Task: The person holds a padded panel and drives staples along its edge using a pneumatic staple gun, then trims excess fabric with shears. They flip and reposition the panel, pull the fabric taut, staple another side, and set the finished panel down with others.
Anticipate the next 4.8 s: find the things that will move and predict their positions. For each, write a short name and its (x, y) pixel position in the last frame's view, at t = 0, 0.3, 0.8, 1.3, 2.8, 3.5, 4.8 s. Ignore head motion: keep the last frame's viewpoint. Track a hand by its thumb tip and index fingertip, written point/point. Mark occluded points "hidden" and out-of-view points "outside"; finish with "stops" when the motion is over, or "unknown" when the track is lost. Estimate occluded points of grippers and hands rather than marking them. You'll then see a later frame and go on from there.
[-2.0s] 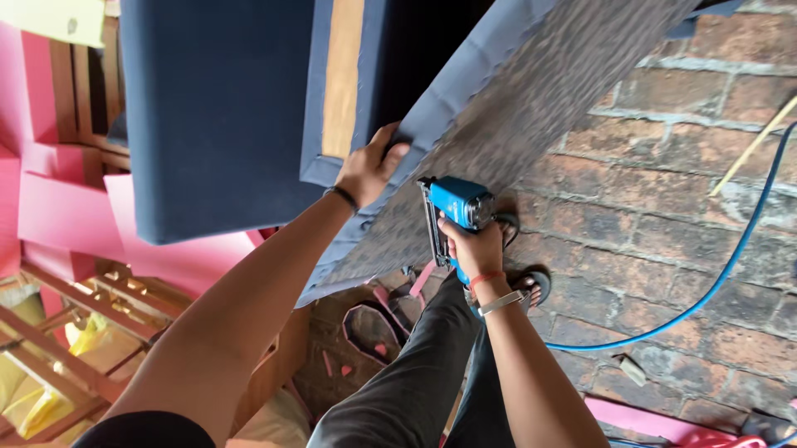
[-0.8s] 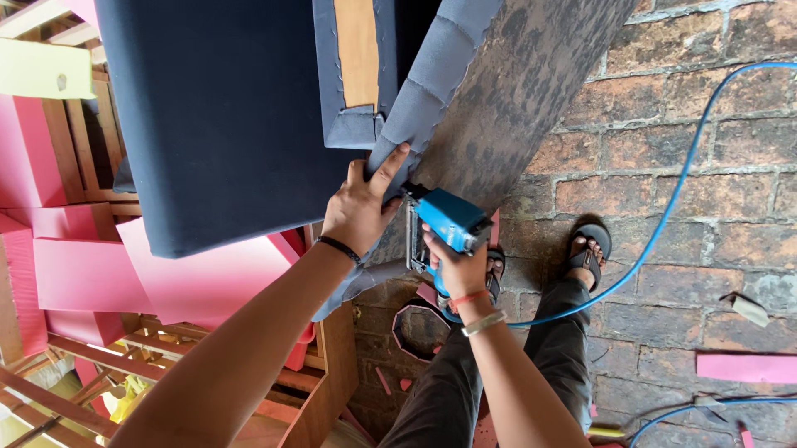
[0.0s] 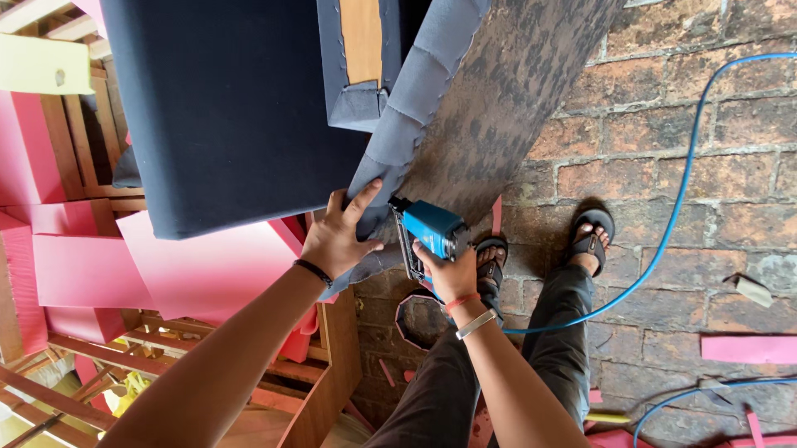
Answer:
padded panel with dark grey fabric and patterned back: (479, 112) (470, 112) (461, 118) outside outside outside outside
blue pneumatic staple gun: (430, 239) (436, 248) (410, 257) (641, 203) hidden hidden hidden
left hand: (380, 248)/(376, 182) (366, 217)/(354, 178) (357, 209)/(338, 173) (454, 151)/(446, 84) outside unknown
right hand: (416, 246)/(419, 245) (425, 255)/(425, 247) (398, 265)/(404, 263) (590, 212)/(591, 203) unknown

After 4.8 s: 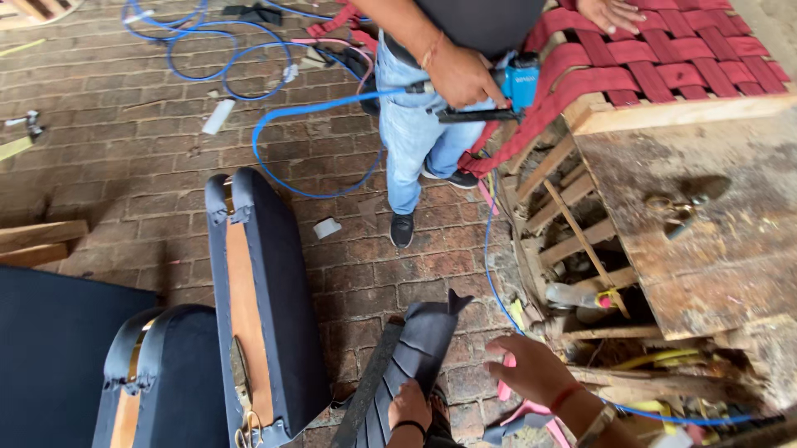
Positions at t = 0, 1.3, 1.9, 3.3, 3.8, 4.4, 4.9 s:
padded panel with dark grey fabric and patterned back: (398, 380) outside hidden hidden hidden outside outside
left hand: (429, 398)/(405, 380) outside unknown
right hand: (489, 365)/(489, 346) outside unknown

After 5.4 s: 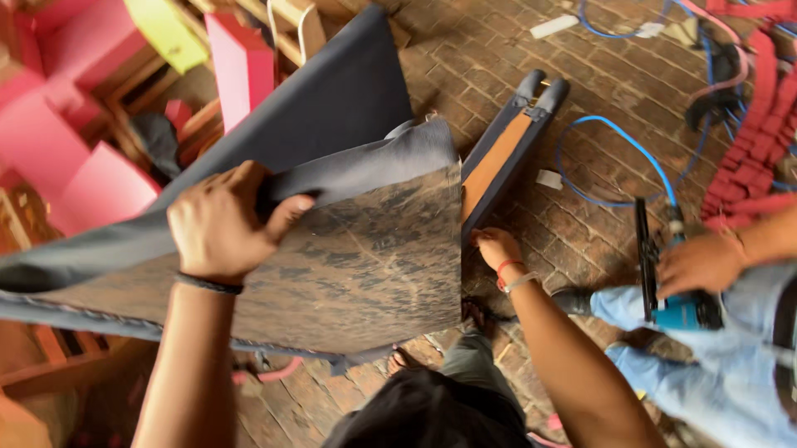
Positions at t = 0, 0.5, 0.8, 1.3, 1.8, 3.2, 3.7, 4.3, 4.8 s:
padded panel with dark grey fabric and patterned back: (318, 255) (357, 211) (356, 204) (354, 205) (260, 286) outside outside outside outside
large metal shears with brass handles: hidden (444, 195) (442, 200) (479, 204) (514, 286) (154, 430) (159, 440) (110, 447) (101, 428)
left hand: (315, 196)/(263, 188) (249, 162)/(245, 185) (237, 162)/(237, 184) (253, 138)/(249, 164) (272, 194)/(238, 178) outside outside outside outside
right hand: (472, 232)/(474, 242) (402, 222)/(396, 218) (406, 225)/(407, 227) (463, 218)/(473, 227) (471, 307)/(474, 329) outside outside outside outside

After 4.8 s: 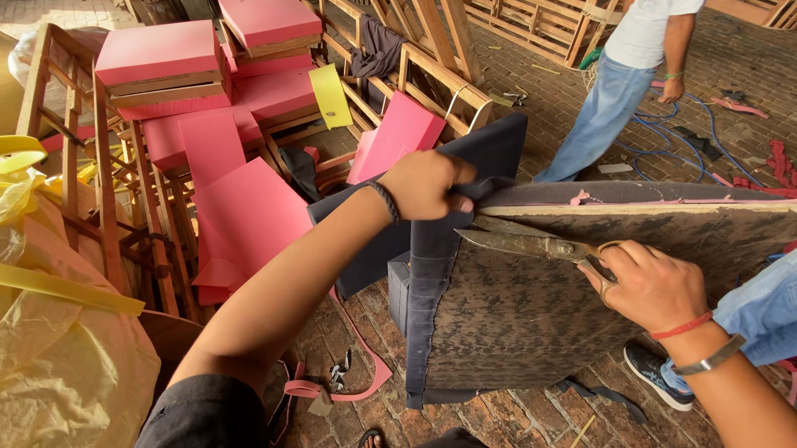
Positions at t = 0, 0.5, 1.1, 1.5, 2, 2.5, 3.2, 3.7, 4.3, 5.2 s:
padded panel with dark grey fabric and patterned back: (548, 292) (547, 294) (545, 293) (543, 291) (546, 292) (552, 284) (598, 265) (574, 275) (552, 273) (581, 302)
large metal shears with brass handles: (545, 245) (512, 229) (507, 232) (513, 231) (509, 232) (519, 245) (485, 287) (437, 306) (421, 249) (525, 281)
left hand: (467, 212)/(464, 189) (475, 204)/(470, 187) (474, 185)/(464, 192) (454, 168)/(457, 175) (451, 167)/(461, 168) (396, 172)/(412, 173) (426, 211)/(415, 206) (389, 196)/(397, 195) (381, 200)/(391, 198) (454, 266)/(448, 239)
right hand: (582, 267)/(608, 263) (549, 251)/(576, 233) (545, 251)/(566, 232) (556, 255)/(583, 239) (554, 253)/(576, 238) (551, 278)/(581, 267) (487, 333)/(504, 342) (439, 356)/(446, 355) (414, 303)/(418, 309) (476, 332)/(481, 341)

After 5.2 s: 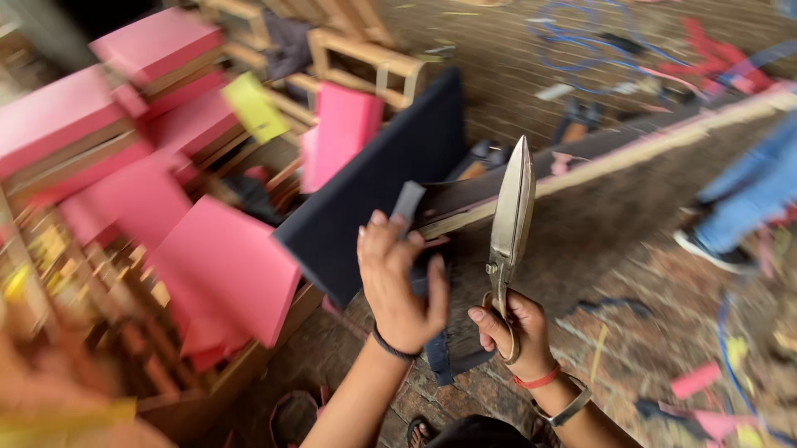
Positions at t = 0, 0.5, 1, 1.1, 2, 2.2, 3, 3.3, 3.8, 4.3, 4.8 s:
padded panel with dark grey fabric and patterned back: (573, 236) (573, 236) (603, 311) (600, 315) (598, 281) (621, 300) (568, 254) (545, 224) (538, 226) (566, 254) (583, 297)
large metal shears with brass handles: (506, 243) outside outside outside hidden hidden hidden hidden hidden hidden hidden
left hand: (432, 261)/(416, 238) (610, 343)/(624, 318) (666, 320)/(695, 281) (673, 323)/(703, 288) (575, 216)/(531, 240) (600, 232)/(557, 240) (527, 200)/(520, 219) (548, 164)/(554, 155) (566, 157)/(586, 137) (604, 152)/(618, 124) (599, 250)/(625, 206)
right hand: (476, 311)/(484, 317) outside outside outside (589, 306)/(607, 283) (608, 332)/(616, 306) (606, 203)/(580, 205) (579, 176)/(558, 175) (584, 160)/(567, 173) (621, 145)/(605, 160) (578, 236)/(555, 249)

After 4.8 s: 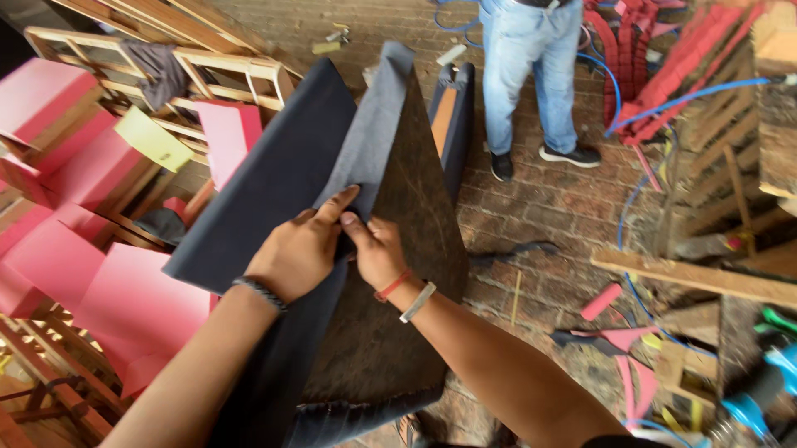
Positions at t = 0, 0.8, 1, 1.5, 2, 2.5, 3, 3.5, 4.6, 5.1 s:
padded panel with dark grey fabric and patterned back: (374, 268) (467, 315) (486, 320) (539, 311) (517, 306) (499, 306) (486, 313) (500, 341) (626, 419) (669, 412)
blue pneumatic staple gun: (765, 392) (765, 392) (765, 392) (785, 375) (594, 322) (581, 324) (566, 327) (747, 421) outside outside
left hand: (339, 228)/(352, 182) (412, 280)/(448, 264) (463, 276)/(506, 262) (493, 277)/(529, 253) (487, 272)/(530, 236) (484, 280)/(535, 236) (480, 292)/(541, 236) (457, 333)/(403, 297) outside outside/(774, 290)
right hand: (348, 215)/(341, 230) (427, 280)/(414, 269) (473, 275)/(464, 283) (710, 369)/(778, 386) (571, 357)/(577, 351) (545, 345)/(557, 344) (535, 354)/(542, 329) (715, 444)/(762, 425) outside outside

